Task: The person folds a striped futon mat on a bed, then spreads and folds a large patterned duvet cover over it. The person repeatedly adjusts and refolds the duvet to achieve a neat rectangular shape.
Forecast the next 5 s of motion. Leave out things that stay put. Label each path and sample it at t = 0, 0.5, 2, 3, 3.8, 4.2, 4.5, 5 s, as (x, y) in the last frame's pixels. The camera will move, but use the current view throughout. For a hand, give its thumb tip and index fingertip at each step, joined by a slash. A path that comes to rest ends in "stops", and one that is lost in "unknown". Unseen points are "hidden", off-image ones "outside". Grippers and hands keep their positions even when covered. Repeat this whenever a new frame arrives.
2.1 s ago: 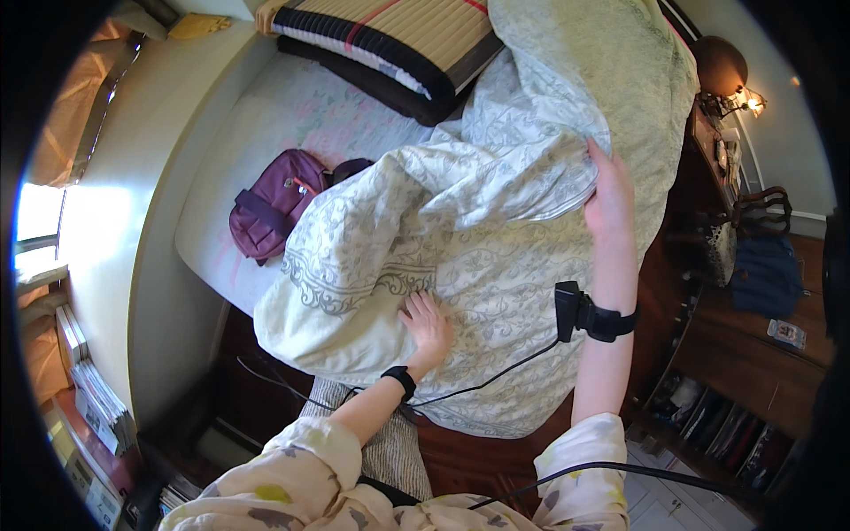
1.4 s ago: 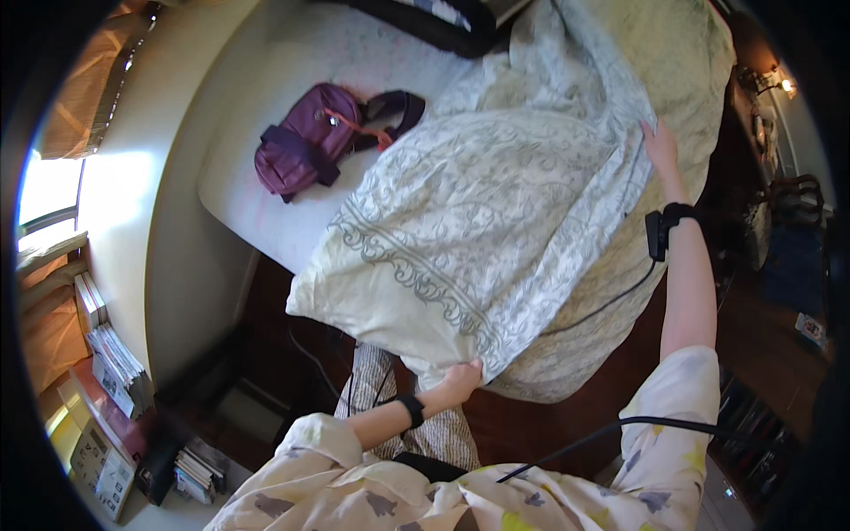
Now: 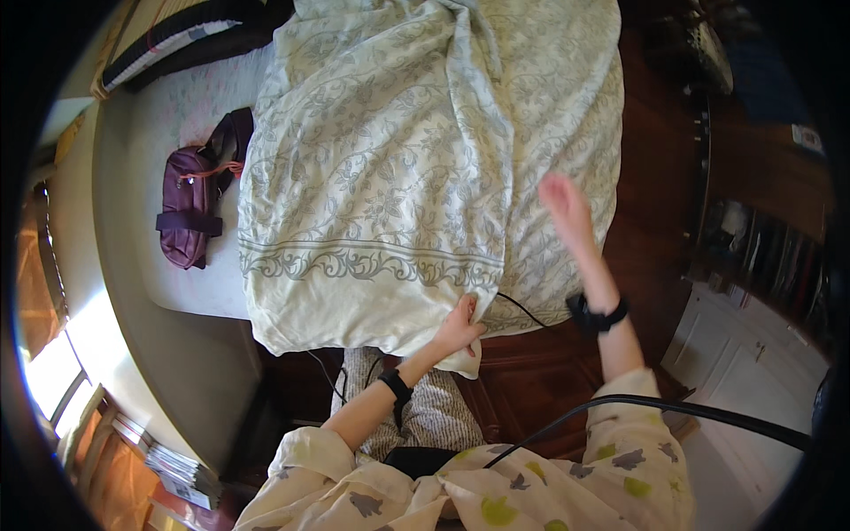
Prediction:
pale green patterned duvet cover: (432, 166) (457, 188) (448, 113) (367, 22) (367, 22) (367, 22) (367, 22) (384, 29)
left hand: (480, 326)/(477, 302) (479, 309)/(472, 288) (251, 293)/(245, 278) (461, 273)/(446, 263) (533, 243)/(520, 249) (554, 171)/(550, 174) (545, 93)/(524, 93) outside
right hand: (535, 191)/(542, 183) (437, 418)/(444, 408) (436, 323)/(439, 328) (695, 401)/(693, 396) (776, 246)/(773, 243) (773, 131)/(771, 131) (743, 28)/(739, 25) outside

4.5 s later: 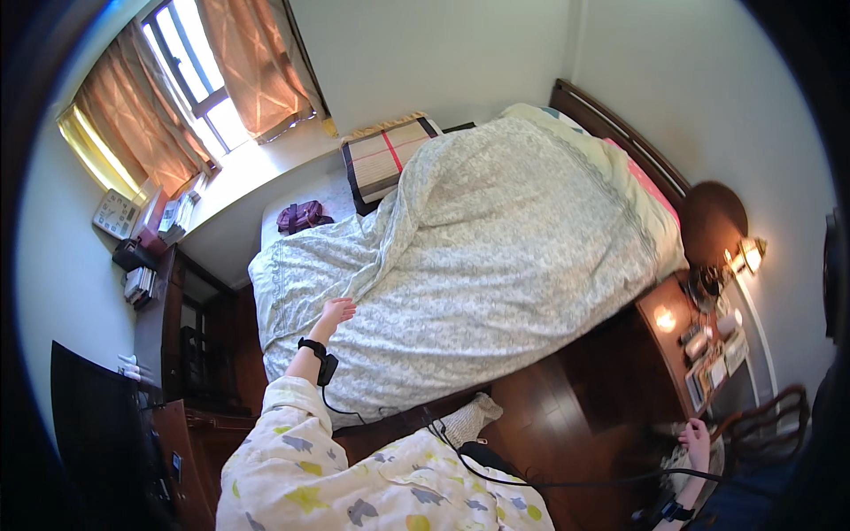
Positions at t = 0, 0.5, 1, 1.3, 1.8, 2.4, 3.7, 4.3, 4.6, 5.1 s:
pale green patterned duvet cover: (465, 265) (460, 280) (470, 291) (473, 277) (475, 278) (482, 279) (485, 290) (507, 263) (506, 263) (510, 255)
left hand: (349, 301)/(351, 299) (396, 236)/(392, 236) (411, 224)/(404, 225) (414, 226)/(411, 226) (416, 233)/(417, 232) (420, 238)/(422, 233) (442, 300)/(440, 295) (518, 244)/(483, 251) (518, 260)/(486, 271) (517, 248)/(482, 256)
right hand: (690, 428)/(689, 425) (666, 336)/(664, 340) (597, 237)/(597, 235) (482, 138)/(475, 125) (457, 165)/(445, 160) (481, 163)/(477, 160) (531, 219)/(528, 215) (493, 143)/(492, 142) (485, 135)/(483, 136) (498, 136)/(498, 137)

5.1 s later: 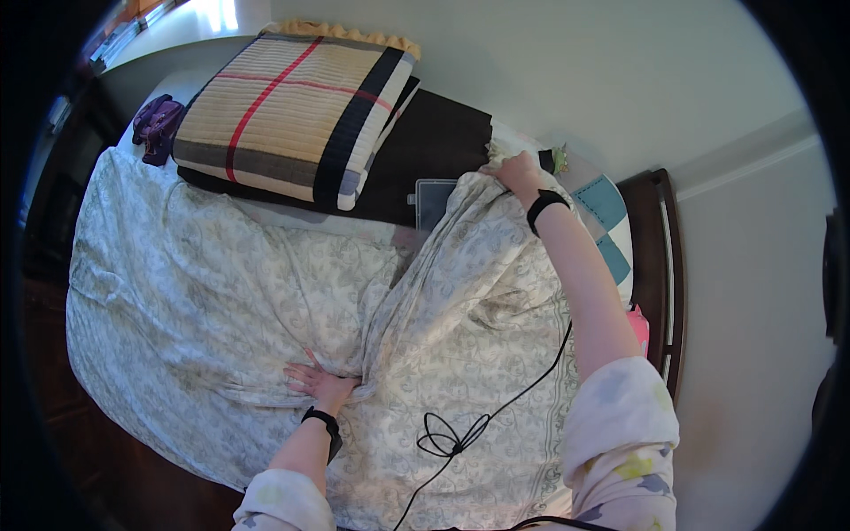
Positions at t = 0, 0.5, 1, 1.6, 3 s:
pale green patterned duvet cover: (372, 345) (363, 358) (368, 367) hidden (308, 384)
newspaper: hidden hidden (550, 252) (540, 245) (467, 399)
right hand: (501, 173)/(501, 171) (560, 169)/(555, 164) (584, 433)/(598, 422) (568, 256)/(572, 209) (503, 494)/(513, 473)

